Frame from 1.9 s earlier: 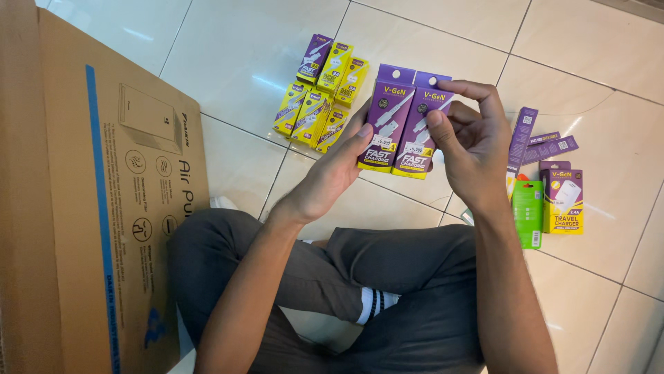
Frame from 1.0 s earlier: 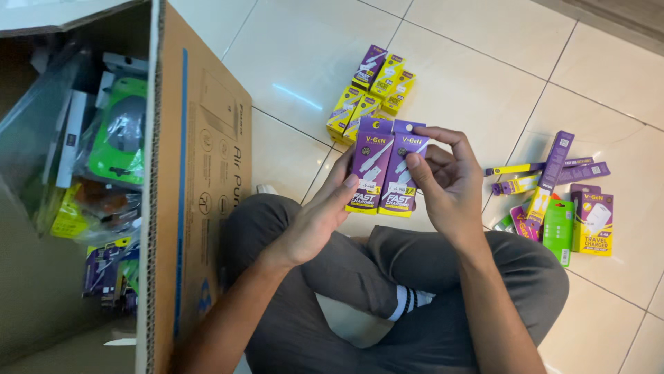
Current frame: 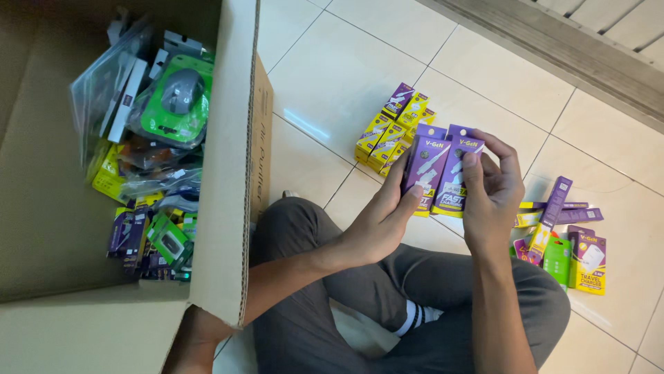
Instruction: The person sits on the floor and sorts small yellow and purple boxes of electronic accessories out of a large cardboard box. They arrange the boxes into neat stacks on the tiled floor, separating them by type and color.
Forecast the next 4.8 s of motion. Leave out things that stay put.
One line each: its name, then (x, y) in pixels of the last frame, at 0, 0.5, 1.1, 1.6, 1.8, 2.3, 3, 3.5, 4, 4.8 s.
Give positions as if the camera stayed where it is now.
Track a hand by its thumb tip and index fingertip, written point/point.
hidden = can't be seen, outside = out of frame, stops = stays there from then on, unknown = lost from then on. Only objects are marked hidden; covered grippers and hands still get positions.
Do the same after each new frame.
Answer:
purple fast-charging cable boxes: (425, 169) (452, 154) (455, 124) (376, 102) (378, 106) (369, 101) (338, 94) (322, 146) (329, 148) (329, 148)
purple fast-charging cable boxes: (456, 171) (478, 162) (480, 134) (472, 137) (442, 148) (416, 95) (400, 100) stops
left hand: (424, 194)/(422, 149) (446, 173)/(453, 138) (452, 130)/(459, 112) (373, 104)/(379, 101) (372, 108)/(382, 109) (362, 101)/(372, 103) (363, 104)/(344, 104) (340, 153)/(300, 162) (417, 139)/(409, 119) (408, 139)/(407, 118)
right hand: (471, 163)/(476, 139) (496, 150)/(506, 129) (496, 120)/(505, 103) (486, 129)/(494, 126) (449, 146)/(460, 138) (421, 92)/(431, 82) (438, 98)/(442, 84) (440, 133)/(445, 132) (425, 100)/(426, 97) (416, 138)/(432, 114)

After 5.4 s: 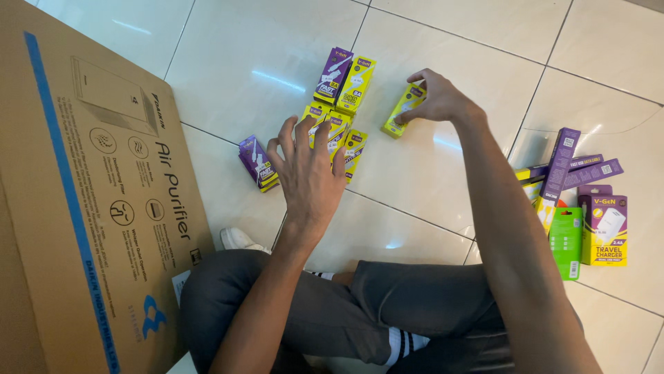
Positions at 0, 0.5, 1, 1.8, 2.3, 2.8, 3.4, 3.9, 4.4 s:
short stack of yellow boxes: (405, 109) (423, 111) stops
tall stack of yellow boxes: (356, 84) (356, 84) (356, 84) (371, 89) (386, 81) (383, 81) (380, 82) (374, 89) (374, 89)
left hand: (342, 156)/(328, 131) (356, 147)/(340, 115) (347, 160)/(315, 118) (357, 149)/(336, 111) (388, 67)/(374, 63) (393, 72)/(383, 94) (391, 75)/(383, 93) (297, 149)/(304, 99) (312, 148)/(316, 131)
right hand: (400, 131)/(412, 89) (371, 62)/(380, 66) (341, 95)/(373, 61) (356, 99)/(393, 68) (355, 93)/(404, 78) (373, 100)/(378, 87) (378, 92)/(394, 78) (340, 138)/(361, 90) (326, 189)/(333, 122)

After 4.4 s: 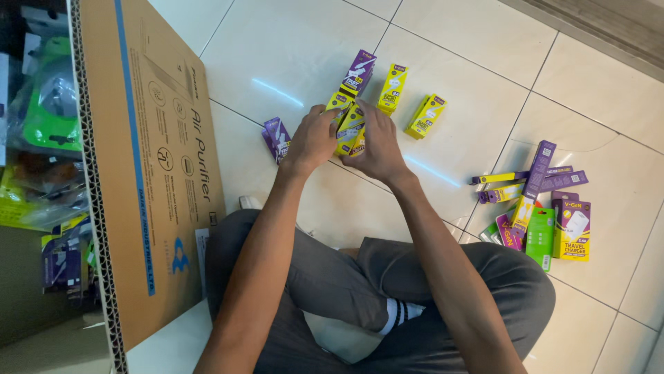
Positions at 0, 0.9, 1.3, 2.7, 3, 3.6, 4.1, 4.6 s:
purple fast-charging cable boxes: (277, 139) (277, 139) (277, 139) (277, 139) (277, 139) (279, 127) (303, 101) (310, 102)
yellow Lightning cable box: (350, 127) (374, 133) (377, 148) (364, 139) stops
left hand: (337, 128)/(341, 116) (373, 163)/(357, 133) (364, 185)/(354, 141) (372, 129)/(339, 89) (337, 100)/(321, 72) (300, 154)/(262, 126) (317, 130)/(282, 90) (324, 131)/(291, 93)
right hand: (345, 165)/(359, 107) (389, 145)/(387, 140) (381, 149)/(400, 143) (412, 97)/(423, 88) (401, 90)/(412, 65) (389, 96)/(397, 73) (401, 103)/(380, 86) (396, 116)/(381, 115)

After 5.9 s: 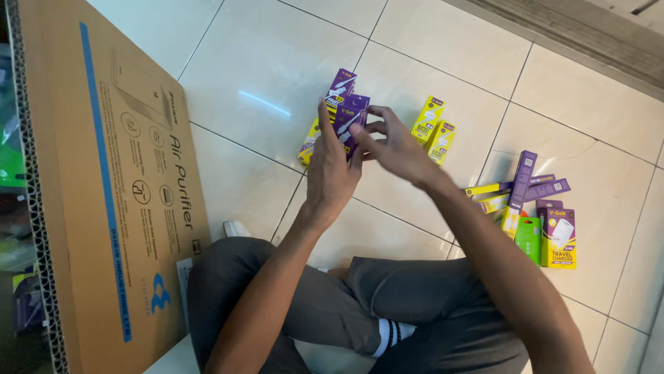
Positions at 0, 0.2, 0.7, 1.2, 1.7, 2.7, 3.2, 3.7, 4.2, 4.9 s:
purple fast-charging cable boxes: (351, 123) (351, 122) (365, 107) (351, 103) (351, 105) (345, 107) stops
left hand: (361, 153)/(320, 107) (364, 151)/(320, 105) (328, 105)/(310, 92) (338, 104)/(330, 99) (337, 109)/(330, 105) unknown
right hand: (355, 130)/(369, 113) (350, 135)/(370, 118) (364, 100)/(385, 99) (347, 107)/(360, 108) (350, 110)/(362, 109) outside outside (61, 336)/(64, 310) (88, 322)/(74, 311) (5, 361)/outside

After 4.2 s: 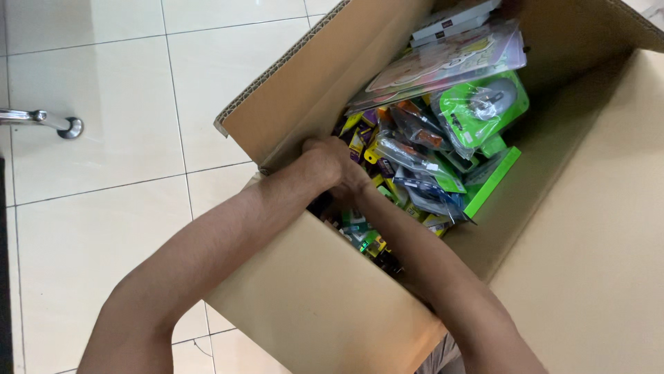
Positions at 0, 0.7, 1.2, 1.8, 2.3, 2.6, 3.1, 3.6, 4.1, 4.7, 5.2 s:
long dark purple Type-C cable box: hidden hidden (526, 168) hidden outside outside (643, 330) outside (663, 319) (650, 324) (622, 297)
purple fast-charging cable boxes: hidden hidden (591, 98) hidden outside outside (629, 318) (651, 341) (647, 334) (653, 336) (651, 359)
left hand: (333, 150)/(339, 153) (362, 142)/(358, 135) (503, 235)/(503, 172) unknown
right hand: (337, 209)/(333, 192) (329, 201)/(329, 194) (550, 109)/(561, 95) unknown

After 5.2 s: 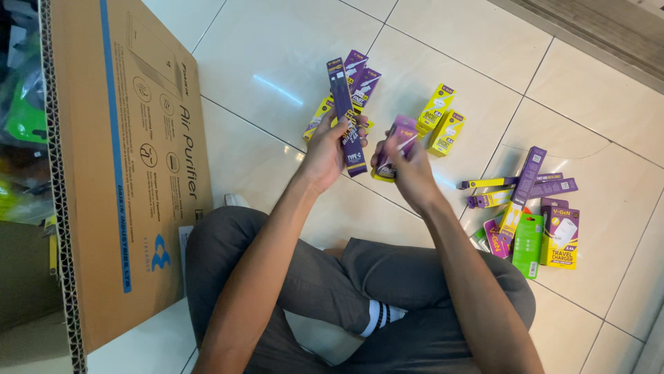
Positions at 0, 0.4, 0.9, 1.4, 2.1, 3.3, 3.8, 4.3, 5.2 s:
long dark purple Type-C cable box: (347, 117) (345, 116) (342, 110) (342, 99) (370, 102) (437, 188) (417, 194) stops
purple fast-charging cable boxes: (395, 149) (394, 150) (391, 151) (390, 148) (430, 123) (470, 130) (432, 149) (416, 149) (369, 86)
left hand: (348, 125)/(348, 108) (347, 121)/(348, 110) (344, 119)/(344, 103) (348, 120)/(343, 96) (363, 128)/(368, 99) (427, 204)/(428, 175) (431, 193)/(416, 134) (422, 196)/(409, 138) (334, 75)/(322, 69)
right hand: (397, 141)/(387, 137) (353, 172)/(386, 145) (355, 175)/(386, 141) (357, 186)/(387, 137) (421, 146)/(438, 101) (491, 130)/(474, 115) (450, 149)/(436, 121) (423, 156)/(424, 128) (379, 86)/(385, 71)

